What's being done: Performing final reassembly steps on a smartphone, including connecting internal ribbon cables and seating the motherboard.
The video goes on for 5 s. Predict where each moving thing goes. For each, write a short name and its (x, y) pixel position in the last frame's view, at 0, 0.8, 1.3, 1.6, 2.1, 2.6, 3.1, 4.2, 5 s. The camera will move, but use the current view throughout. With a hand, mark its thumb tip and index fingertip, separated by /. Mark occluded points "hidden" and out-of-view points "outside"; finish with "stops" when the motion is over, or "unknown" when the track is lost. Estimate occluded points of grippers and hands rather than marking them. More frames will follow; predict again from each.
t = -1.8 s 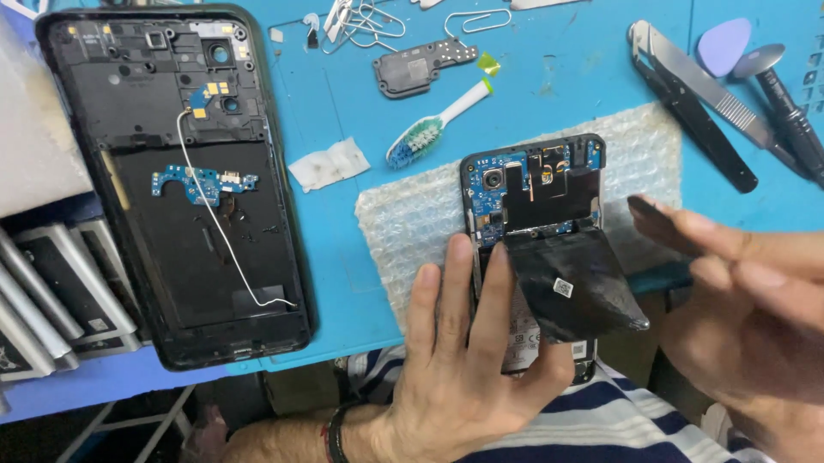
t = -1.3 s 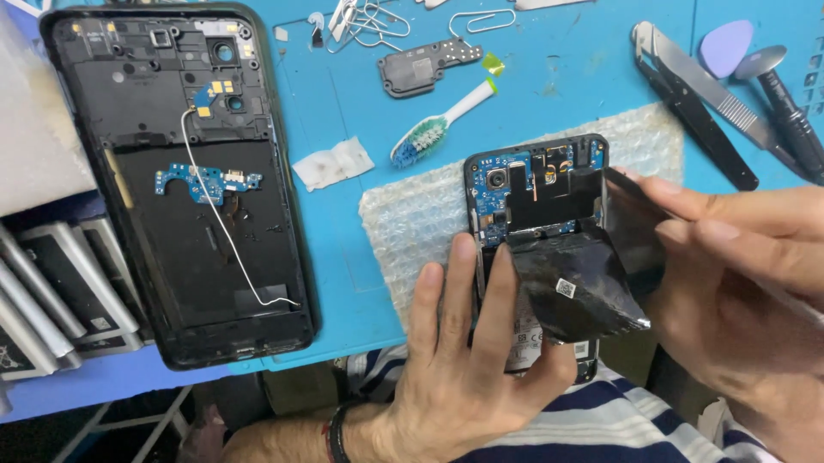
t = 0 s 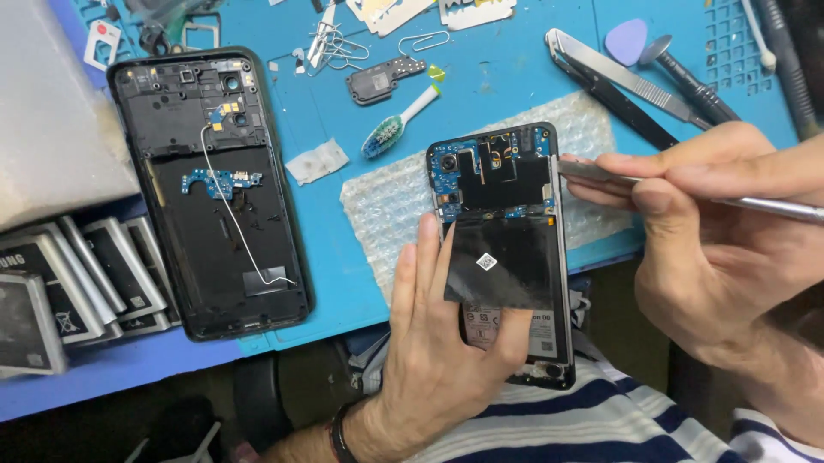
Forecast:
metal spudger pry tool: (715, 197) (703, 172) (708, 156) (727, 175) (735, 359) (728, 289) hidden hidden (559, 198)
left hand: (513, 287)/(525, 279) (521, 302)/(519, 276) (521, 301)/(525, 294) (520, 288)/(528, 277) (528, 299)/(547, 267) (490, 331)/(505, 205) (492, 316)/(493, 209) (518, 305)/(500, 223) (482, 306)/(505, 277)
right hand: (654, 171)/(678, 154) (661, 166)/(661, 148) (658, 147)/(680, 137) (687, 161)/(658, 158) (630, 318)/(632, 295) (644, 249)/(657, 260) (719, 181)/(668, 198) (691, 192)/(687, 170) (557, 172)/(537, 150)

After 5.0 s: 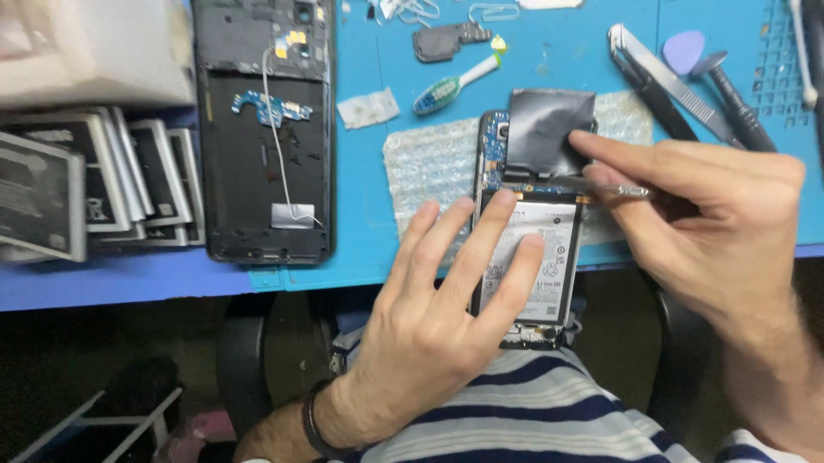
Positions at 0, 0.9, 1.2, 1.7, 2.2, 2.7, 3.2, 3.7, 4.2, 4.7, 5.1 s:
opened smartphone with battery and black film: (530, 228) (545, 265) (529, 242) (531, 225) (525, 218) stops
metal spudger pry tool: (595, 185) (580, 180) (617, 180) (755, 213) (677, 160) (670, 191) (727, 229) (661, 207) (659, 228) (641, 271) (627, 295)
left hand: (508, 268)/(534, 246) (574, 430)/(548, 253) (519, 327)/(542, 254) (529, 256)/(536, 244) (526, 254)/(529, 242) (521, 252)/(524, 239) (526, 256)/(524, 243) stops
right hand: (598, 159)/(583, 135) (590, 181)/(579, 135) (590, 183)/(591, 126) (750, 214)/(792, 170) (645, 156)/(659, 157) (636, 181)/(659, 186) (735, 283)/(677, 247) (617, 195)/(594, 192) (609, 218)/(584, 205) (585, 246)/(588, 224) (567, 261)/(562, 227)

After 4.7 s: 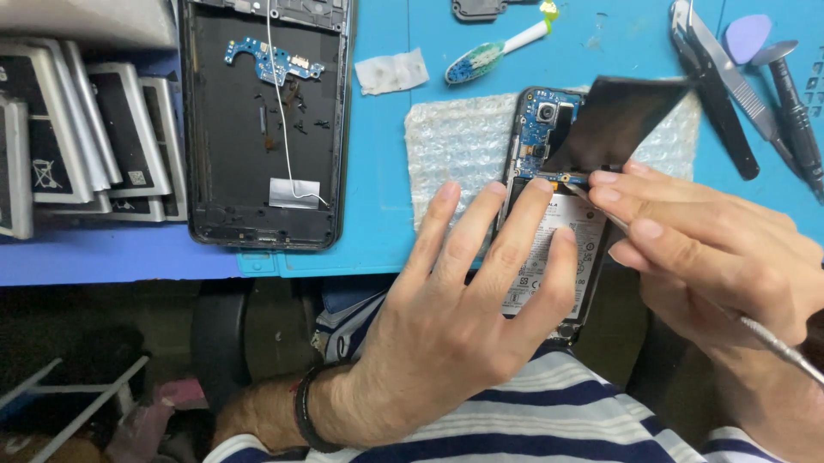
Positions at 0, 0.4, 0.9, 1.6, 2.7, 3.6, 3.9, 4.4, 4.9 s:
opened smartphone with battery and black film: (559, 216) (562, 217) (562, 216) (557, 204) (587, 190) (588, 199) (603, 196) (596, 203) (594, 205)
metal spudger pry tool: (695, 283) (679, 309) (644, 317) (606, 310) (596, 312) (607, 310) (613, 321) stops
left hand: (560, 260)/(562, 245) (564, 260)/(565, 245) (569, 257)/(563, 248) (560, 255)/(545, 252) (634, 228)/(600, 165) (648, 343)/(609, 114) (701, 352)/(616, 113) (690, 359)/(610, 121) (685, 363)/(606, 125)
right hand: (626, 249)/(638, 226) (603, 265)/(612, 229) (600, 254)/(597, 237) (592, 246)/(591, 234) (594, 262)/(586, 250) (579, 264)/(591, 240) (588, 257)/(592, 252) (587, 269)/(597, 256) (586, 270)/(594, 250)

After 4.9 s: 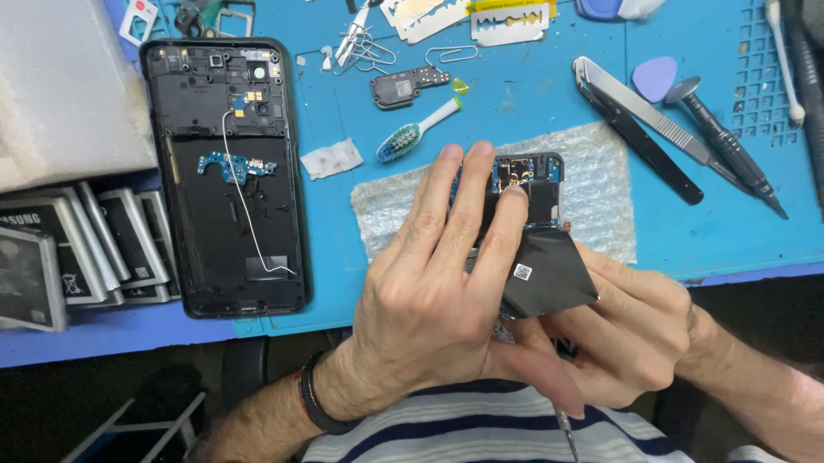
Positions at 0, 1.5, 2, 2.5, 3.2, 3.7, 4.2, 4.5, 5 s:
opened smartphone with battery and black film: (510, 265) (511, 267) (506, 259) (504, 244) (500, 238) (501, 251) (514, 270) stops
metal spudger pry tool: (551, 370) (556, 371) hidden hidden hidden hidden hidden hidden (802, 350)
left hand: (582, 415)/(516, 191) (584, 413)/(518, 193) (568, 340)/(517, 182) (504, 253)/(527, 223) (497, 284)/(525, 237) (518, 332)/(536, 288) (510, 386)/(522, 376) (522, 366)/(541, 352) (545, 331)/(549, 327)
right hand: (519, 321)/(533, 297) (531, 320)/(531, 313) (520, 325)/(561, 323) (545, 344)/(558, 343) (546, 342)/(546, 339) (544, 339)/(527, 314) (558, 342)/(550, 309) (551, 339)/(535, 271) (743, 384)/(751, 396)

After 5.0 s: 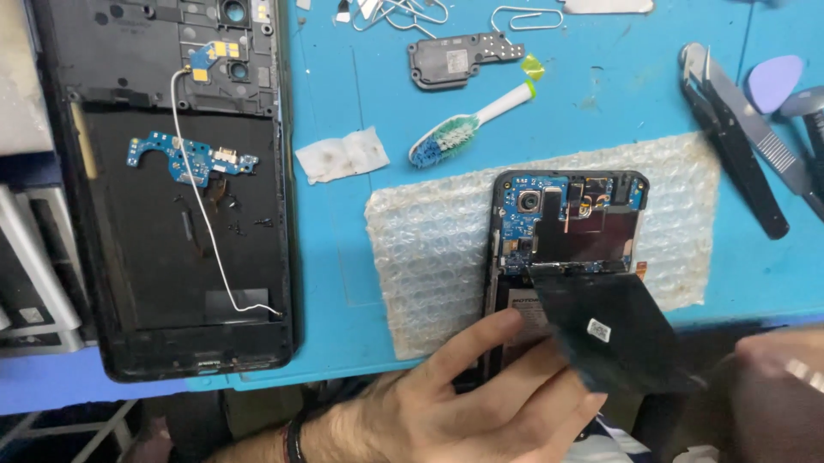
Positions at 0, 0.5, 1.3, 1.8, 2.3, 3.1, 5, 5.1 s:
opened smartphone with battery and black film: (560, 306) (565, 309) (549, 324) (513, 308) (520, 314) (525, 307) (515, 282) (514, 284)
metal spudger pry tool: (792, 369) (794, 188) outside (794, 244) (760, 271) hidden hidden outside
left hand: (603, 385)/(606, 379) (611, 414)/(614, 389) outside/(594, 445) (512, 433)/(520, 420) (504, 433)/(506, 416) (502, 435)/(520, 419) (559, 379)/(525, 236) (558, 377)/(520, 233)
right hand: (733, 401)/(740, 412) outside/(780, 202) (823, 205)/(807, 194) (815, 251)/(748, 234) (780, 272)/(741, 283) unknown

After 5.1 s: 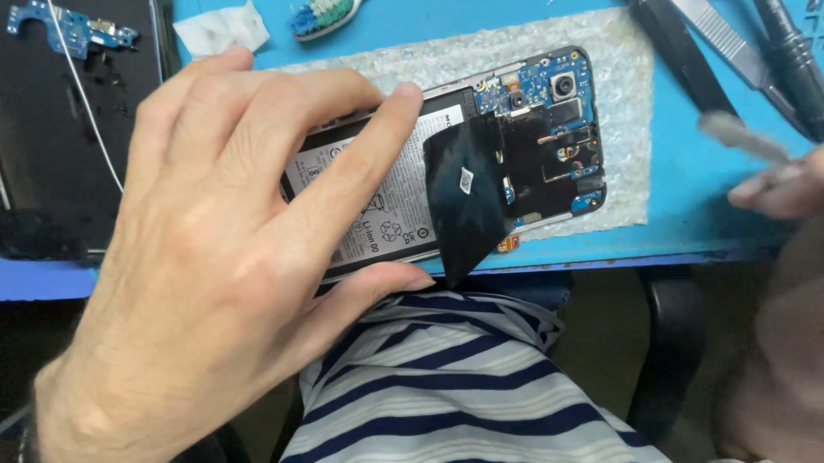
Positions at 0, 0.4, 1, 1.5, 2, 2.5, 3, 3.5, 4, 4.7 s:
opened smartphone with battery and black film: (422, 174) (414, 145) (425, 140) (419, 150) (422, 156) (431, 153) (435, 151) (441, 151) stops
metal spudger pry tool: (805, 170) (768, 199) (722, 239) (729, 232) (730, 239) (730, 243) (759, 220) (782, 213) (746, 240) (773, 240)
left hand: (462, 269)/(403, 90) (467, 233)/(409, 42) (476, 225)/(424, 29) (454, 240)/(399, 49) (450, 230)/(398, 36) (448, 231)/(401, 34) (455, 234)/(415, 34) (445, 252)/(407, 62) (432, 252)/(398, 64) (434, 238)/(404, 44)
right hand: outside/(750, 197) (766, 193)/(737, 198) (690, 214)/(676, 230) (674, 215)/(676, 221) (655, 238)/(666, 230) (661, 256)/(685, 257) (699, 198)/(678, 207) (696, 221)/(668, 211) (662, 233)/(653, 231) (695, 208)/(687, 218)

